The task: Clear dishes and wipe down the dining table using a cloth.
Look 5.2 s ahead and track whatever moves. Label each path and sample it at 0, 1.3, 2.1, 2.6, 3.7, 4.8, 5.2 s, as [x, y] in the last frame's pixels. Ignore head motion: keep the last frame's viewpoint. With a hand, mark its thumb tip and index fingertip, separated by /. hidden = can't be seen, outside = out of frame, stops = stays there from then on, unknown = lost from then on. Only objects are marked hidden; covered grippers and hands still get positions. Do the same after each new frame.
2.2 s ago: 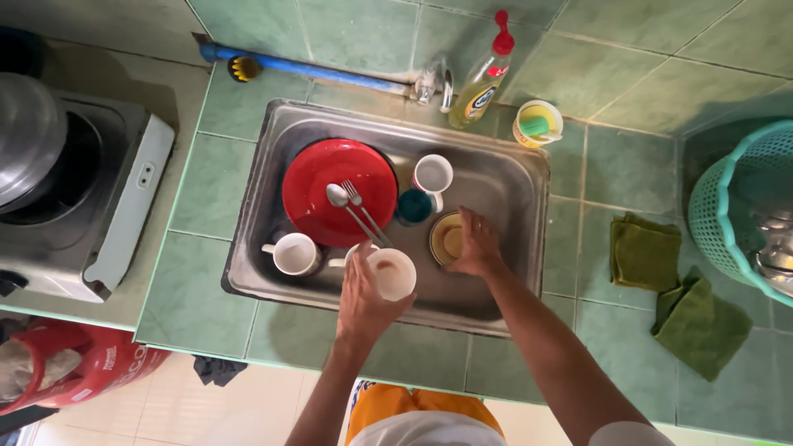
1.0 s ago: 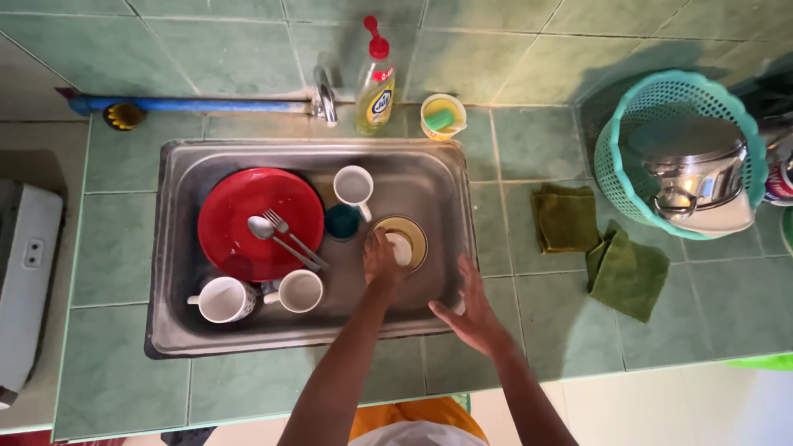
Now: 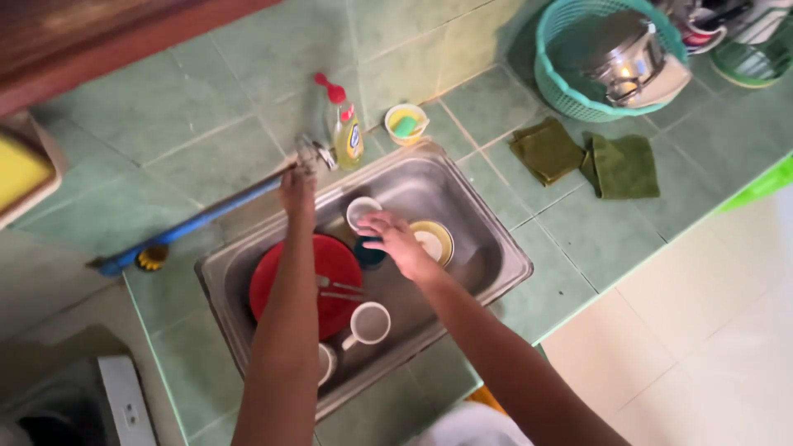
left hand: [300, 166]/[303, 163] [348, 194]/[361, 200] [354, 195]/[373, 198] [305, 214]/[328, 215] [339, 194]/[362, 198] [336, 186]/[360, 194] [342, 190]/[366, 192]
right hand: [371, 219]/[365, 216] [377, 199]/[379, 204] [415, 229]/[410, 224] [361, 199]/[346, 200] [364, 192]/[352, 195] [375, 197]/[366, 197] [384, 197]/[376, 196]

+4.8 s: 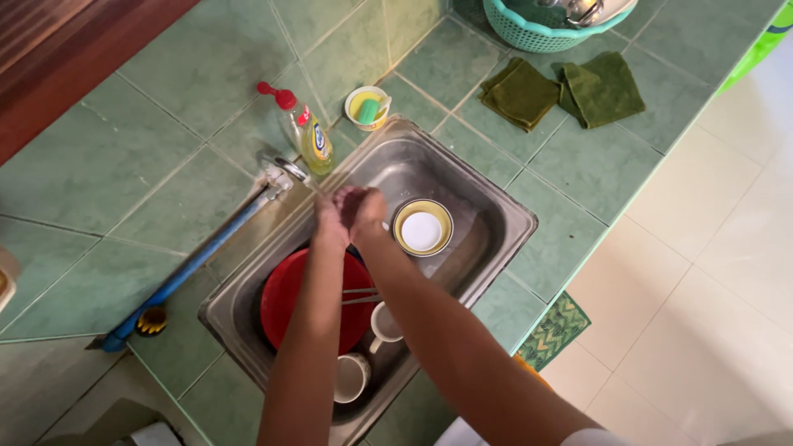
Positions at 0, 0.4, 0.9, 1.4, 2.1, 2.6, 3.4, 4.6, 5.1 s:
left hand: [320, 186]/[346, 187] [327, 189]/[351, 184] [327, 189]/[342, 185] [274, 208]/[271, 196] [318, 242]/[318, 249] [369, 332]/[332, 322] outside outside unknown
right hand: [362, 187]/[353, 189] [372, 184]/[363, 186] [347, 182]/[339, 186] [402, 179]/[394, 182] [339, 227]/[351, 218] [372, 329]/[335, 291] outside outside unknown

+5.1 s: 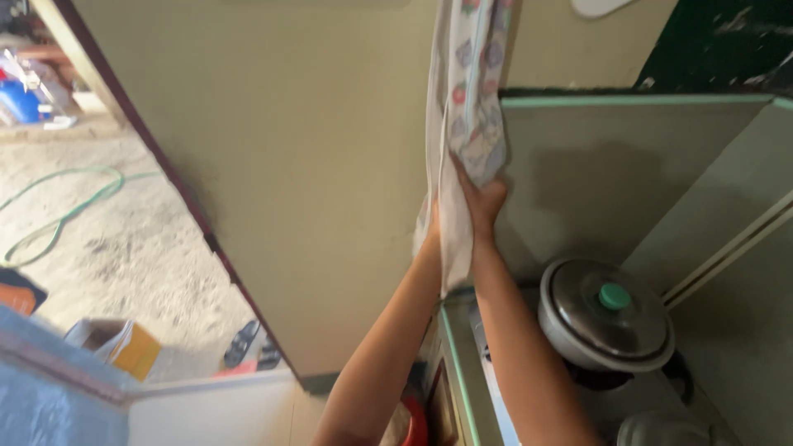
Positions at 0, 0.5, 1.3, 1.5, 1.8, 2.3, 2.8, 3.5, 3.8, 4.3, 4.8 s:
white patterned hand towel: [463, 142] [449, 154] [502, 321] hidden hidden hidden hidden hidden hidden hidden hidden
left hand: [491, 180]/[439, 137] [442, 199]/[434, 210] outside outside unknown
right hand: [455, 164]/[464, 166] [435, 191]/[443, 162] outside unknown

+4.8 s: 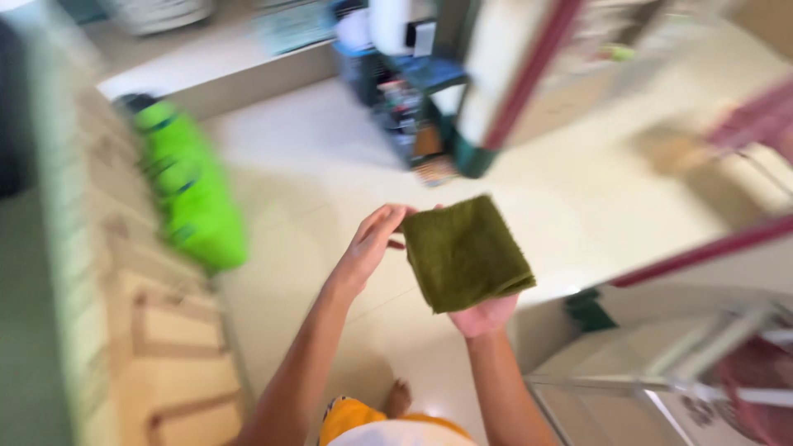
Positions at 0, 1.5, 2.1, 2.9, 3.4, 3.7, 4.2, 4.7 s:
folded olive green cloth: [467, 253] outside outside outside outside outside outside outside
left hand: [398, 210]/[415, 216] [769, 111]/[761, 124] outside outside outside outside outside outside
right hand: [515, 247]/[470, 211] outside outside outside outside outside outside outside

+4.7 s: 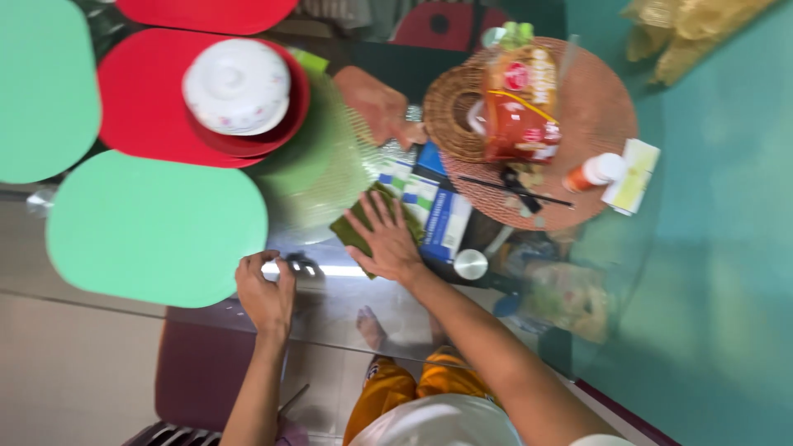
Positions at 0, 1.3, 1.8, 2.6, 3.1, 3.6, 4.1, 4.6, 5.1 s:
folded olive green cloth: [375, 228] [234, 301] [438, 318] [342, 215] [392, 262] [336, 263] [431, 279] [489, 344] [261, 299]
left hand: [278, 258]/[274, 255] [193, 256]/[181, 238] [199, 260]/[191, 243] [205, 264]/[190, 246] [193, 259]/[178, 242] stops
right hand: [347, 251]/[346, 209] [219, 343]/[195, 321] [415, 331]/[414, 294] [312, 217]/[316, 187] [370, 260]/[375, 230] [311, 274]/[309, 241] [409, 275]/[438, 254] [475, 334]/[498, 316] [226, 317]/[230, 284]

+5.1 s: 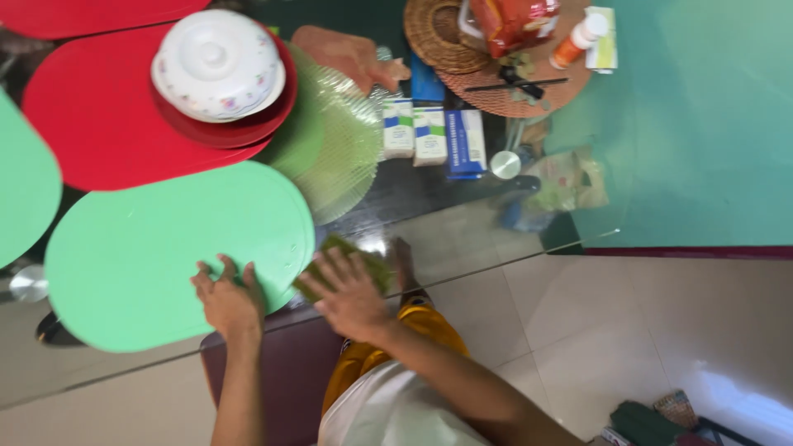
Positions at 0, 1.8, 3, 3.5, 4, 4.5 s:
folded olive green cloth: [342, 273] [559, 205] [402, 232] [477, 263] [585, 223] [439, 222]
left hand: [251, 267]/[227, 255] [449, 224]/[417, 212] [315, 296]/[300, 283] [303, 276]/[289, 265] [286, 278]/[274, 269] [145, 316]/[104, 318]
right hand: [316, 304]/[305, 271] [522, 231]/[528, 207] [419, 233]/[401, 225] [498, 255]/[474, 244] [561, 210]/[585, 193] [408, 226]/[411, 190]

